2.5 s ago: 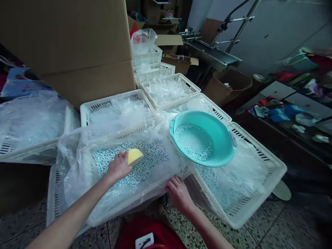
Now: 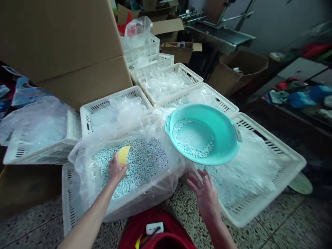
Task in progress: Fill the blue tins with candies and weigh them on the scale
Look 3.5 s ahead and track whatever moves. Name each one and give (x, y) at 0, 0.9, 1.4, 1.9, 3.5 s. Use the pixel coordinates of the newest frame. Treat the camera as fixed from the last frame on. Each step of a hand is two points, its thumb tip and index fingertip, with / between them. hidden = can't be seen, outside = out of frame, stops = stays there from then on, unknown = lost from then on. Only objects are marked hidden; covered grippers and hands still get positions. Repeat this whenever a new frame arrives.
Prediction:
yellow plastic bowl: (123, 156) (135, 157) (127, 140) (183, 139) (138, 162)
teal plastic basin for candies: (203, 134) (193, 143) (188, 148) (190, 153) (191, 146)
left hand: (127, 163)/(117, 153) (126, 163)/(128, 158) (114, 149)/(117, 137) (176, 156)/(193, 149) (122, 163)/(125, 159)

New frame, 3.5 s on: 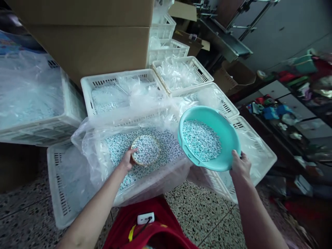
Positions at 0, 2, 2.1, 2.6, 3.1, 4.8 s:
yellow plastic bowl: (145, 150) (152, 147) (152, 147) (152, 151) (173, 120) (162, 153)
right hand: (233, 151)/(235, 149) (237, 151)/(238, 147) (237, 151)/(238, 148) (235, 151)/(237, 148) (241, 151)/(242, 147) (236, 150)/(237, 148)

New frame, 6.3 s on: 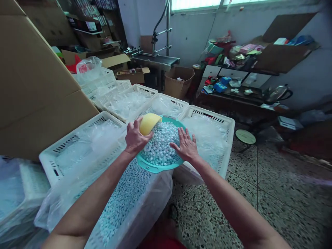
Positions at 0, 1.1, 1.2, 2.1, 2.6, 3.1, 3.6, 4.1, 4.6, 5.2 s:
yellow plastic bowl: (149, 124) (124, 178) (128, 182) (106, 180) (140, 133) (152, 130) (150, 118) (152, 117) (153, 115) (157, 130)
left hand: (152, 133)/(143, 118) (133, 181)/(120, 175) (132, 181)/(123, 177) (93, 183)/(96, 174) (134, 125)/(130, 122) (153, 123)/(146, 116) (154, 124)/(144, 110) (155, 125)/(147, 109) (156, 126)/(147, 107) (153, 147)/(152, 133)
right hand: (171, 143)/(179, 129) (168, 146)/(176, 130) (168, 146)/(175, 130) (167, 147)/(174, 130) (161, 147)/(170, 125) stops

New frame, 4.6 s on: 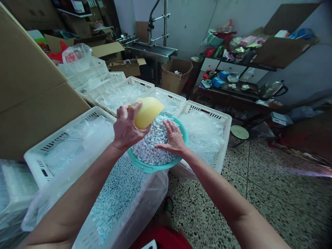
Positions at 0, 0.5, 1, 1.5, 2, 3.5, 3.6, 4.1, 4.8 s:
yellow plastic bowl: (147, 113) (152, 128) (99, 187) (106, 197) (106, 197) hidden hidden hidden hidden
left hand: (150, 125)/(139, 104) (147, 147)/(146, 132) (89, 190)/(80, 186) (124, 152)/(116, 144) (134, 150)/(121, 147) unknown
right hand: (155, 146)/(163, 121) (156, 145)/(164, 122) (182, 112)/(181, 109) unknown

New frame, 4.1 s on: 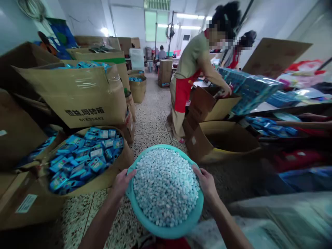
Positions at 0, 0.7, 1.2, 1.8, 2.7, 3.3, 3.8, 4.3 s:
teal plastic basin for candies: (165, 190) (147, 102) (149, 81) (155, 68) (154, 59) (150, 56) (150, 55) (155, 54)
left hand: (137, 170)/(137, 173) (135, 94)/(135, 99) (142, 77)/(141, 80) (150, 65)/(150, 68) (150, 58)/(150, 60) (147, 55)/(147, 56) unknown
right hand: (193, 167)/(193, 174) (158, 96)/(159, 100) (157, 77)/(158, 80) (161, 67)/(162, 69) (157, 59)/(158, 60) (153, 56)/(154, 57) (153, 55)/(154, 56) (158, 55)/(158, 56)

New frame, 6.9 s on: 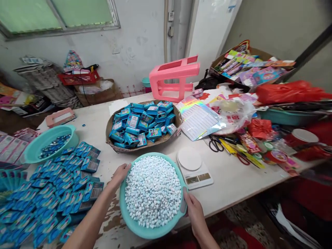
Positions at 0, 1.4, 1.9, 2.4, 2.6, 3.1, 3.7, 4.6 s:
blue candy tin: hidden (197, 211) (204, 213) (193, 198) (182, 191) (168, 188) (169, 183) (182, 178)
left hand: (132, 165)/(131, 170) (185, 195)/(183, 193) (168, 185)/(163, 174) (161, 178)/(160, 181) (154, 170)/(154, 176) (150, 168)/(152, 175) (154, 160)/(156, 166) (146, 164)/(145, 162)
right hand: (185, 193)/(183, 202) (199, 215)/(194, 200) (199, 214)/(201, 201) (189, 198)/(190, 187) (180, 195)/(181, 186) (166, 194)/(166, 185) (166, 189)/(167, 180) (180, 187)/(182, 174)

